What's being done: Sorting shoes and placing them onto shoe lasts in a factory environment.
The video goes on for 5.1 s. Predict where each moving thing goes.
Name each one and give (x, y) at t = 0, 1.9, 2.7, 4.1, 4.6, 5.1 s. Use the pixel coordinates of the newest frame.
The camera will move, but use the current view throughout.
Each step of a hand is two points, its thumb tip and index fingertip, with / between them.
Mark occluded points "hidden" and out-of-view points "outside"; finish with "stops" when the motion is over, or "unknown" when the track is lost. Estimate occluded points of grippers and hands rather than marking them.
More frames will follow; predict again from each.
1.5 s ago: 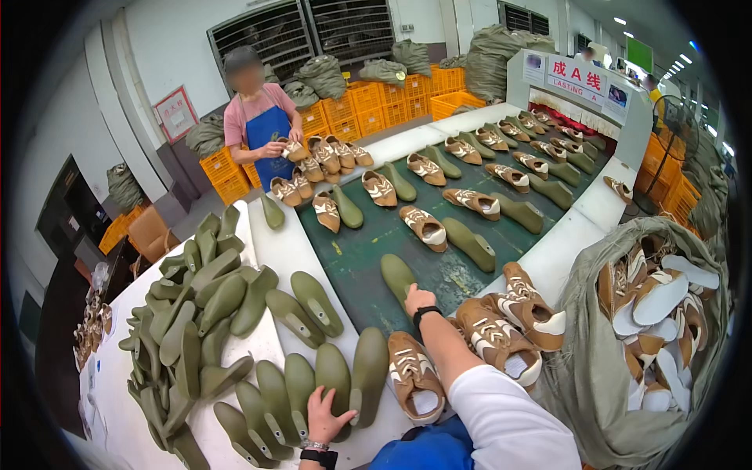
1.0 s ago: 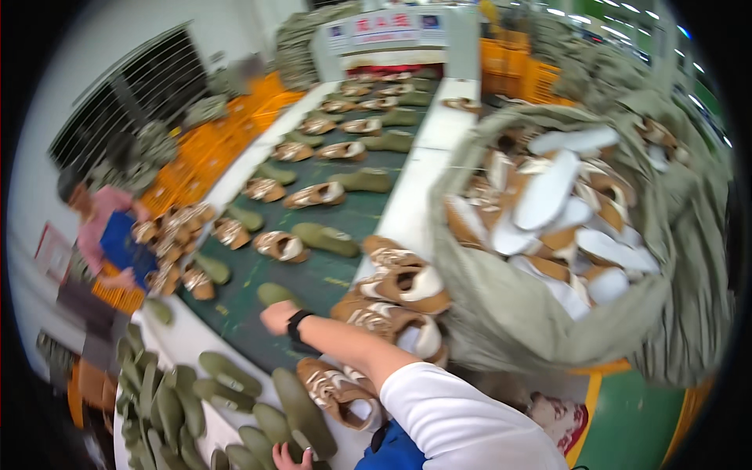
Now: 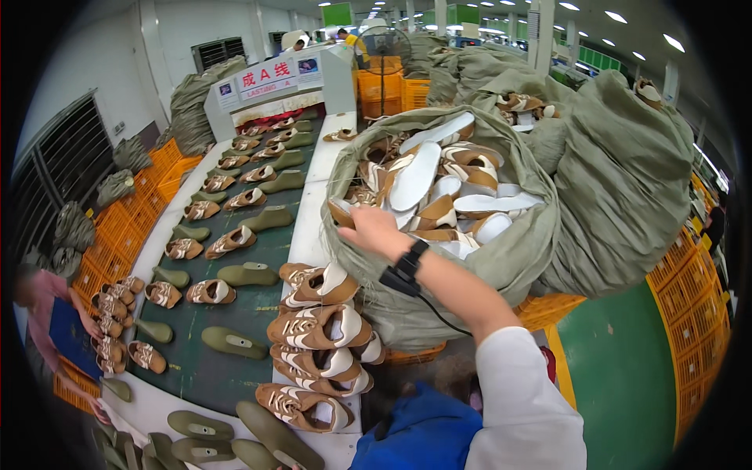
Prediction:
brown and white sneaker upper: (345, 215) (198, 369) (211, 329) (211, 329) (211, 329) hidden
left hand: (295, 467)/(281, 469) (228, 373)/(214, 375) (330, 437)/(315, 417) (348, 258)/(352, 237) (358, 174)/(359, 171) (355, 183)/(347, 177)
right hand: (348, 230)/(359, 223) (372, 318)/(367, 319) (329, 332)/(324, 324) (544, 269)/(544, 257) (477, 173)/(474, 169) (461, 155)/(457, 156)

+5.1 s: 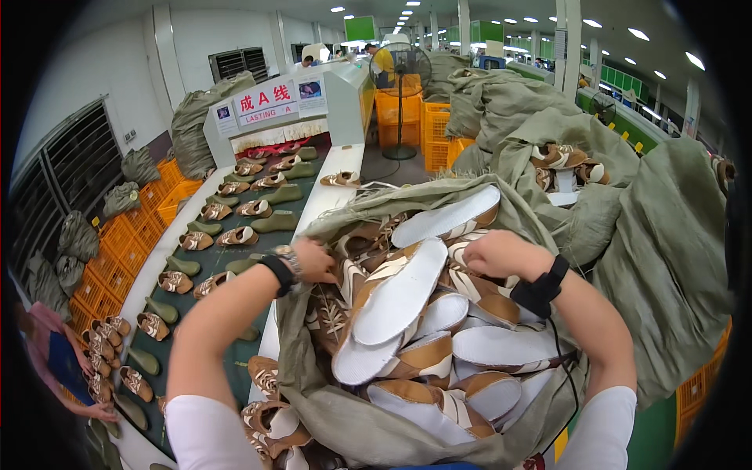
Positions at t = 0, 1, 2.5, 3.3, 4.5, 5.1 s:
grey-green woven sack of shoes: (429, 329) (419, 306) (441, 340) (432, 344) (441, 360) (435, 352)
brown and white sneaker upper: hidden (371, 234) (363, 231) (332, 200) (388, 325) (317, 318)
left hand: (327, 281)/(320, 265) (365, 223)/(369, 237) (323, 278)/(323, 238) (302, 241)/(306, 231) (337, 373)/(348, 348) (292, 361)/(303, 345)
right hand: (472, 263)/(468, 258) (449, 204)/(440, 216) (557, 318)/(554, 308) (530, 399)/(536, 384) (500, 431)/(504, 423) outside/(402, 461)

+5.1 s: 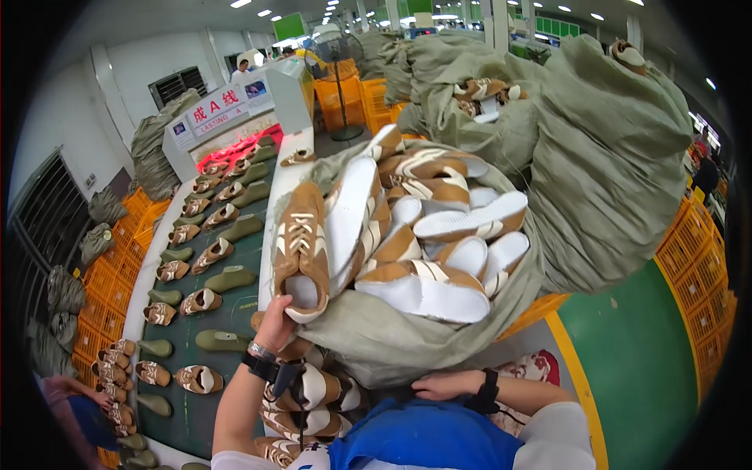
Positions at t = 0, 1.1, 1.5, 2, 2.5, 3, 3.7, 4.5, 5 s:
grey-green woven sack of shoes: (411, 258) (386, 265) (388, 260) (370, 255) (379, 269) (374, 269) (385, 268) (410, 266) (414, 266)
brown and white sneaker upper: (302, 250) (419, 261) stops
left hand: (289, 298)/(295, 285) (264, 262)/(262, 265) (291, 257)/(277, 252) (285, 260)/(287, 240) (276, 266)/(286, 273) (279, 292)/(273, 285) (296, 314)/(302, 316) (292, 318)/(289, 312) (304, 295)/(307, 304)
right hand: (425, 393)/(419, 385) (352, 177)/(338, 169) (292, 215)/(289, 208) (235, 248)/(236, 254) (287, 222)/(286, 221) (291, 237)/(301, 238) (294, 178)/(295, 174) (405, 383)/(412, 365) (373, 399)/(379, 393)

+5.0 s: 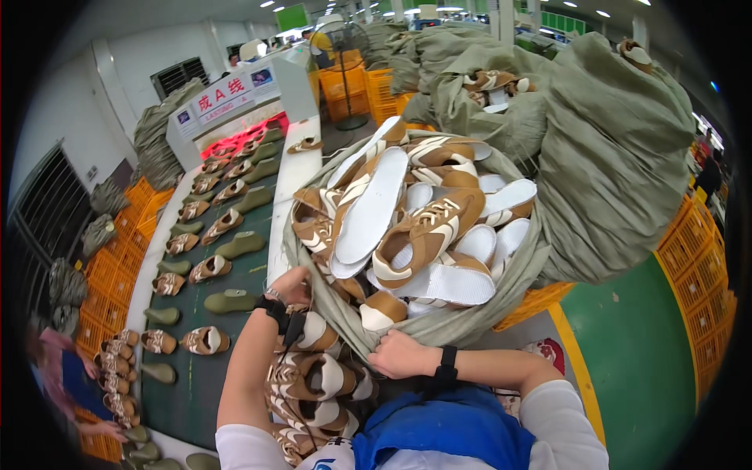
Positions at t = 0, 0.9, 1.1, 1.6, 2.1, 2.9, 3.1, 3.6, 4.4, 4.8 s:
green shoe last: hidden hidden outside outside (221, 437) (210, 384) (206, 377) stops
green shoe last: hidden hidden hidden outside outside outside outside outside outside (212, 440)
brown and white sneaker upper: hidden (250, 357) (244, 358) (252, 356) (184, 331) (175, 368) (186, 392) (188, 401) (179, 397) (179, 397)
grey-green woven sack of shoes: (414, 241) (391, 240) stops
left hand: (309, 269)/(310, 279) (306, 399)/(301, 373) outside/(263, 452) outside (229, 446)/(222, 451) (252, 379)/(238, 373) (253, 414)/(240, 404) outside outside (219, 446)/(213, 445)
right hand: (375, 367)/(380, 361) (348, 370)/(331, 360) (273, 349)/(262, 345) (273, 341)/(262, 336) (231, 319)/(222, 308) (214, 369)/(202, 358) (207, 388)/(199, 382) (228, 398)/(219, 406) (347, 380)/(327, 376) (450, 393)/(446, 390)

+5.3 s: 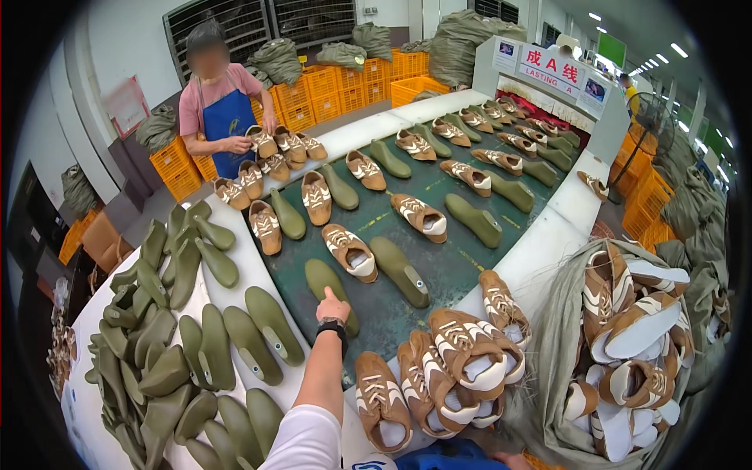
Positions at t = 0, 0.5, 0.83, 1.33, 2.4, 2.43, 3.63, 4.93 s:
green shoe last: (328, 288) (334, 302) (401, 286) stops
green shoe last: (266, 418) (266, 418) (266, 418) (266, 418) (266, 418) (266, 418) (277, 448) (371, 435)
brown and white sneaker upper: (468, 349) (468, 349) (468, 348) (400, 349) (331, 267) stops
left hand: (344, 303)/(328, 290) (357, 326)/(339, 302) (388, 425)/(386, 408) (422, 441)/(409, 415) (317, 384)/(308, 365) (317, 398)/(308, 378) (249, 457)/(234, 444) (262, 464)/(239, 458)
right hand: (500, 465)/(493, 458) (484, 442)/(481, 433) (486, 385)/(488, 367) (428, 441)/(427, 423) (452, 429)/(449, 422) (448, 431)/(446, 423) (304, 447)/(287, 427) (328, 448)/(317, 417)

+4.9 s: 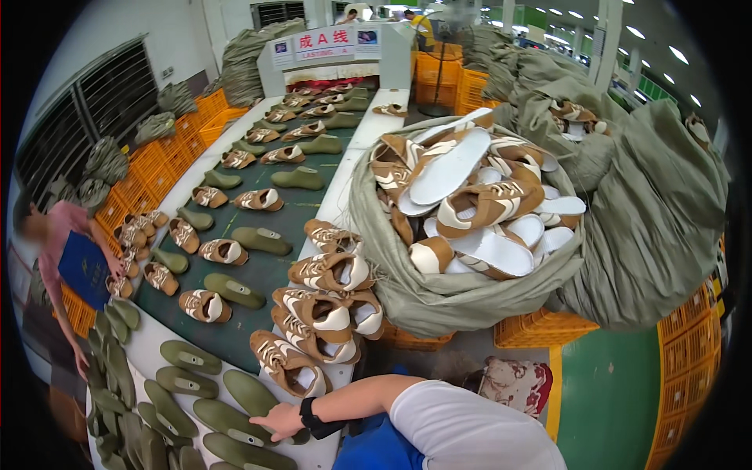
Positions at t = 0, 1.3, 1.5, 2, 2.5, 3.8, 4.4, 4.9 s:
brown and white sneaker upper: (488, 206) (316, 277) (334, 277) (338, 282) (347, 286) (246, 347) (254, 341) (247, 360)
brown and white sneaker upper: (491, 250) (471, 246) (467, 245) (473, 227) (385, 284) (206, 349) (220, 340) (212, 357)
brown and white sneaker upper: (449, 166) (449, 166) (449, 166) (449, 166) (449, 166) (438, 179) (445, 124) (320, 280)
left hand: outside (347, 342)/(322, 324) (360, 346)/(338, 326) (367, 358)/(347, 321) (368, 388)/(369, 349) (262, 403)/(221, 372) (266, 393)/(226, 359) (264, 411)/(222, 379)
right hand: (278, 438)/(252, 418) (519, 256)/(526, 254) (512, 262)/(515, 251) (456, 298)/(474, 288) (386, 355)/(388, 347) (454, 146)/(442, 134) (479, 144)/(484, 126) (333, 315)/(325, 311)

